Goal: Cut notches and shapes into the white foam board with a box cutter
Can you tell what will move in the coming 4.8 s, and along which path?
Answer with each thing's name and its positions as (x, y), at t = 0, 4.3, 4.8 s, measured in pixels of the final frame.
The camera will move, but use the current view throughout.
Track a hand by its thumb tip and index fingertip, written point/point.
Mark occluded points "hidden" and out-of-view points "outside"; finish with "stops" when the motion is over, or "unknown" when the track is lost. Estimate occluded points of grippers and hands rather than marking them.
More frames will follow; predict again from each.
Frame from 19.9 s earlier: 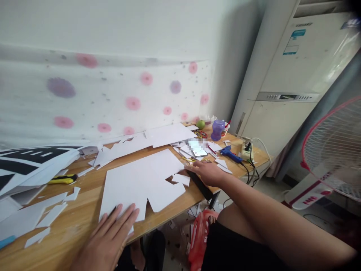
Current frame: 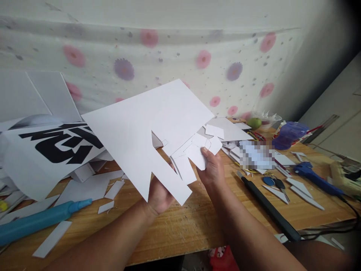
white foam board with cut notches: (159, 126) (162, 121) (146, 127)

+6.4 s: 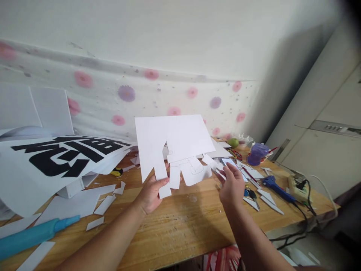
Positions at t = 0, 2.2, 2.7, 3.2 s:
white foam board with cut notches: (174, 143) (182, 162) hidden hidden
long black box cutter: (245, 213) (245, 213) (242, 207) (258, 200)
right hand: (223, 164)/(226, 164) (227, 174)/(222, 171) (236, 209)/(232, 192) (253, 194)/(239, 182)

